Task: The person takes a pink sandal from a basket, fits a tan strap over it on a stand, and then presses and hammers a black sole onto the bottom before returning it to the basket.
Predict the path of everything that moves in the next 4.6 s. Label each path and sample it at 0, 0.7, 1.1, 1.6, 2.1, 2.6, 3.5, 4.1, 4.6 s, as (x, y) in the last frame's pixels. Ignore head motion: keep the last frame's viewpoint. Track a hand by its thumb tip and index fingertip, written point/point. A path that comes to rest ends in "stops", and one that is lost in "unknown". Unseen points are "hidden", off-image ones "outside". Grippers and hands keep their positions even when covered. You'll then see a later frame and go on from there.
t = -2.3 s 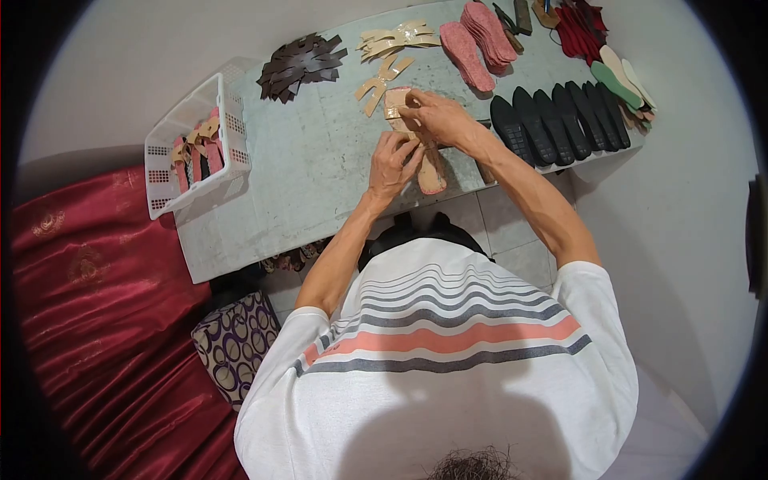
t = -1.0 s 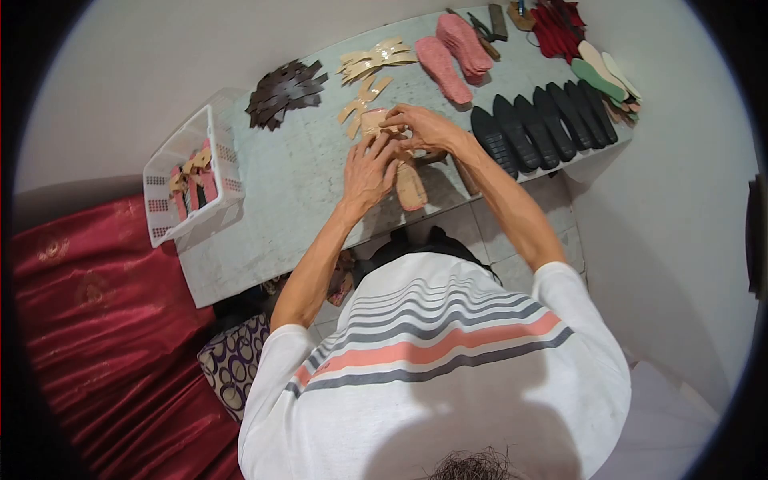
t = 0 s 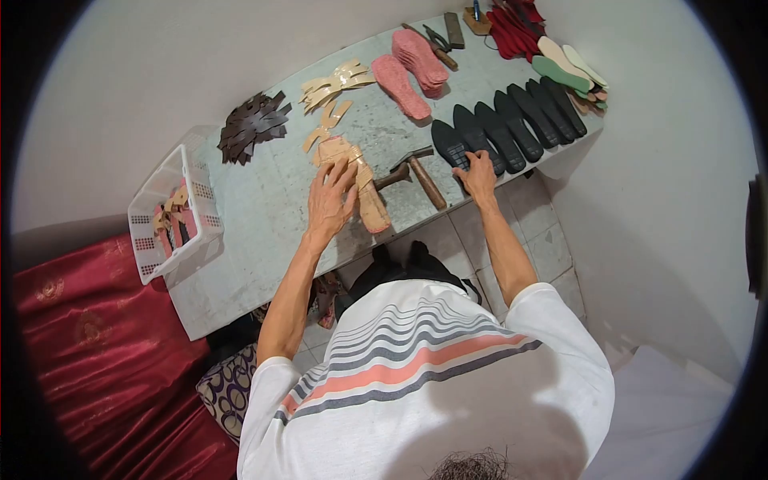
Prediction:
pink sandal with tan strap: (361, 190) (359, 186) (356, 187) (357, 207) (354, 209) (336, 190) (337, 188) stops
black sole with red logo: (499, 136) (499, 136) (484, 125) (358, 174) (358, 179) stops
left hand: (354, 189)/(354, 165) (351, 188)/(350, 165) (352, 188)/(352, 165) (351, 191)/(351, 171) (350, 192)/(348, 173) (344, 192)/(327, 170) (338, 185)/(334, 163) (344, 170)/(333, 151) (344, 169)/(332, 150)
right hand: (456, 171)/(469, 153) (478, 158)/(489, 146) (490, 132)/(494, 128) (373, 183)/(369, 163) (363, 178)/(368, 162) (361, 178)/(367, 164) (362, 178)/(369, 162) (360, 181)/(370, 163) (383, 202)/(375, 199)

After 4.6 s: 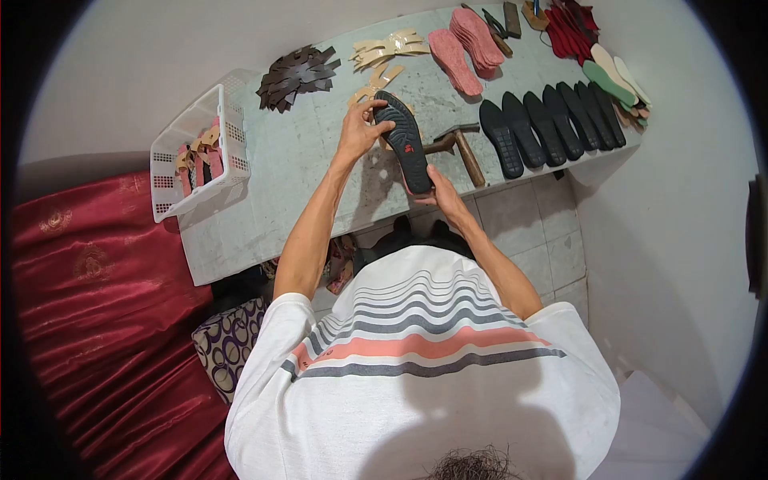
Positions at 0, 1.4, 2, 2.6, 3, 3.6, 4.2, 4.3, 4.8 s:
pink sandal with tan strap: (389, 142) (387, 143) (387, 144) (399, 146) (399, 142) (399, 141) (399, 140) (399, 139) (379, 124)
hammer with wooden handle: (467, 154) (467, 154) (467, 154) (467, 154) (467, 154) (465, 147) (454, 173) (445, 172) (436, 131)
left hand: (394, 125)/(384, 105) (393, 126)/(386, 107) (393, 127)/(386, 105) (402, 137)/(403, 116) (401, 140)/(401, 124) (400, 147)/(400, 127) stops
right hand: (428, 165)/(419, 163) (422, 177)/(414, 174) (417, 179)/(413, 173) (417, 177)/(414, 174) (417, 176)/(412, 172) (458, 157)/(469, 144) (448, 177)/(449, 169) (438, 178)/(440, 172) (426, 133)/(430, 133)

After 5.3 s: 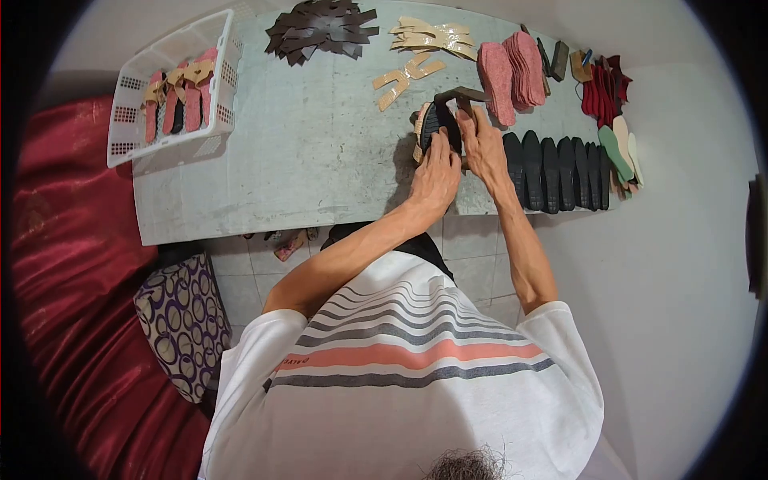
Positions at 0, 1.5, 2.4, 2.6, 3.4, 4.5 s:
black sole with red logo: (437, 142) (443, 174) (443, 169) (447, 160) (443, 165) (437, 147)
hammer with wooden handle: (466, 108) (468, 213) (441, 220) (441, 187) (462, 222) (452, 116)
left hand: (443, 172)/(446, 148) (438, 167)/(448, 142) (443, 152)/(448, 135) (443, 153)/(447, 136) (442, 154)/(447, 138) (451, 172)/(453, 151)
right hand: (461, 113)/(463, 114) (461, 218)/(467, 210) (431, 221)/(439, 216) (429, 192)/(440, 190) (451, 222)/(456, 216) (459, 128)/(460, 122)

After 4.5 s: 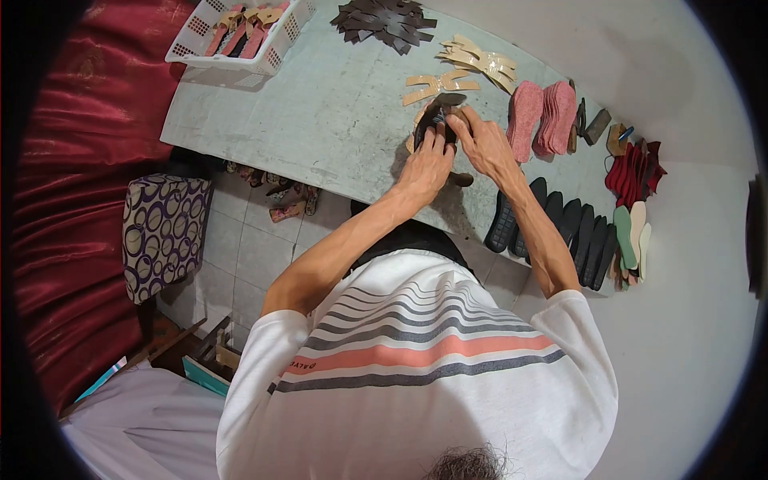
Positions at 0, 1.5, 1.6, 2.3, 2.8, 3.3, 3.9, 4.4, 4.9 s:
pink sandal with tan strap: (415, 137) hidden hidden (423, 134) (423, 128) (422, 126) (423, 124) (422, 123) (416, 142)
black sole with red logo: (430, 139) (431, 155) (430, 155) (430, 156) (430, 156) (430, 152) (428, 155) (434, 149) (427, 152)
hammer with wooden handle: (450, 112) (470, 159) (470, 160) (455, 180) (445, 182) (427, 171) (450, 166) (476, 154) (430, 130)
left hand: (435, 169)/(443, 148) (425, 164)/(438, 98) (425, 163)/(438, 99) (425, 167)/(442, 109) (423, 177)/(445, 131) (417, 178)/(440, 135) (420, 179)/(440, 133) (426, 173)/(440, 139) (445, 190)/(450, 161)
right hand: (450, 122)/(458, 121) (463, 166)/(470, 165) (461, 168)/(469, 167) (443, 182)/(453, 184) (435, 183)/(446, 191) (419, 180)/(430, 182) (436, 171)/(449, 177) (465, 160)/(469, 168) (427, 140)/(445, 135)

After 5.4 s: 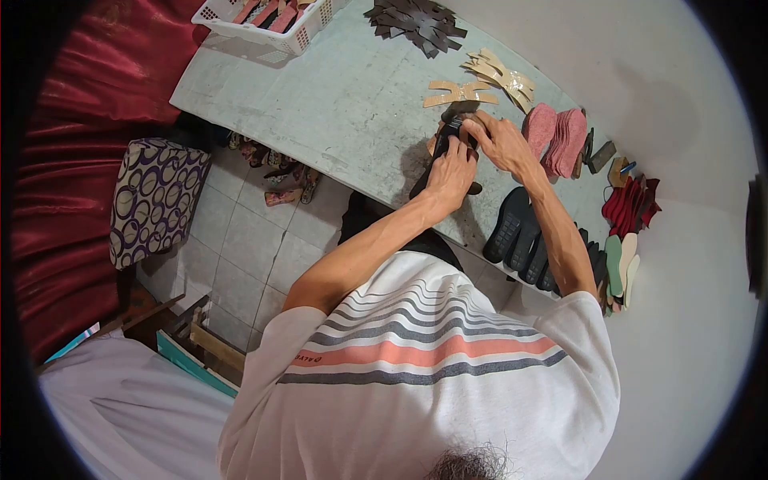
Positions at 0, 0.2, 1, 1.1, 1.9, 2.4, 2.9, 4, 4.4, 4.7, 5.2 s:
pink sandal with tan strap: (433, 144) (437, 137) (452, 141) (454, 142) (450, 148) (446, 143) (451, 155) hidden hidden hidden (448, 159)
black sole with red logo: (444, 146) (454, 138) (455, 158) (456, 158) (454, 158) (451, 158) (450, 162) (453, 160) (450, 163) stops
hammer with wooden handle: (466, 116) (478, 105) (516, 138) (514, 141) (500, 171) (479, 183) (483, 210) (487, 192) (457, 223) (478, 231) (475, 240)
left hand: (450, 184)/(462, 151) (448, 176)/(468, 148) (443, 178)/(470, 145) (442, 178)/(470, 144) (441, 181)/(468, 144) (442, 180)/(468, 144) (444, 175)/(469, 145) (454, 163)/(468, 146) stops
right hand: (466, 122)/(472, 126) (477, 113)/(483, 121) (503, 142)/(499, 144) (501, 147)/(498, 150) (485, 173)/(485, 179) (462, 181)/(467, 189) (475, 209)/(475, 213) (467, 191)/(471, 186) (444, 221)/(456, 219) (470, 229)/(482, 230) (430, 193)/(422, 188)

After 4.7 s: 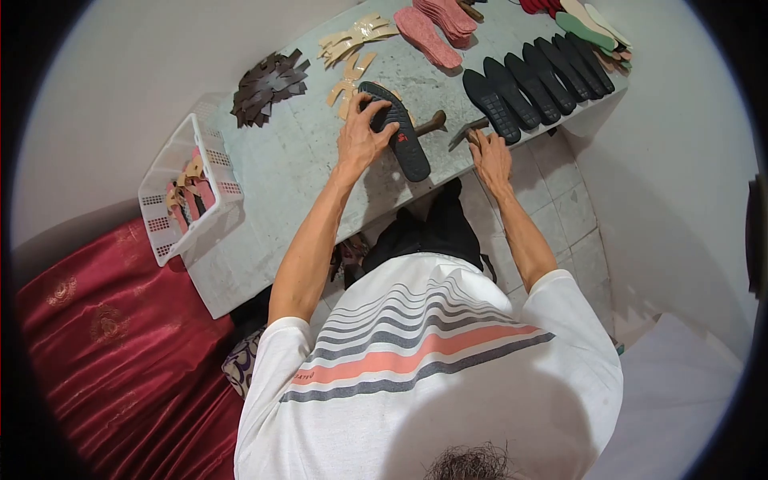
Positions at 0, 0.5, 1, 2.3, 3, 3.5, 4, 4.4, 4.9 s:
pink sandal with tan strap: hidden (392, 129) (380, 115) hidden hidden hidden hidden hidden hidden
black sole with red logo: (397, 131) (398, 131) (387, 115) (374, 103) stops
hammer with wooden handle: (475, 138) (480, 147) (480, 147) (480, 147) (471, 137) (404, 130) (398, 135) (396, 114) (390, 93)
left hand: (396, 128)/(387, 106) (399, 128)/(387, 108) (384, 107)/(378, 88) (379, 112)/(362, 80) stops
right hand: (472, 144)/(480, 133) (412, 162)/(407, 164) (399, 143)/(396, 148) (386, 127)/(392, 144) (471, 149)/(480, 139) (408, 140)/(413, 128) (403, 144)/(413, 137) (403, 119)/(409, 112) (396, 102)/(403, 94)

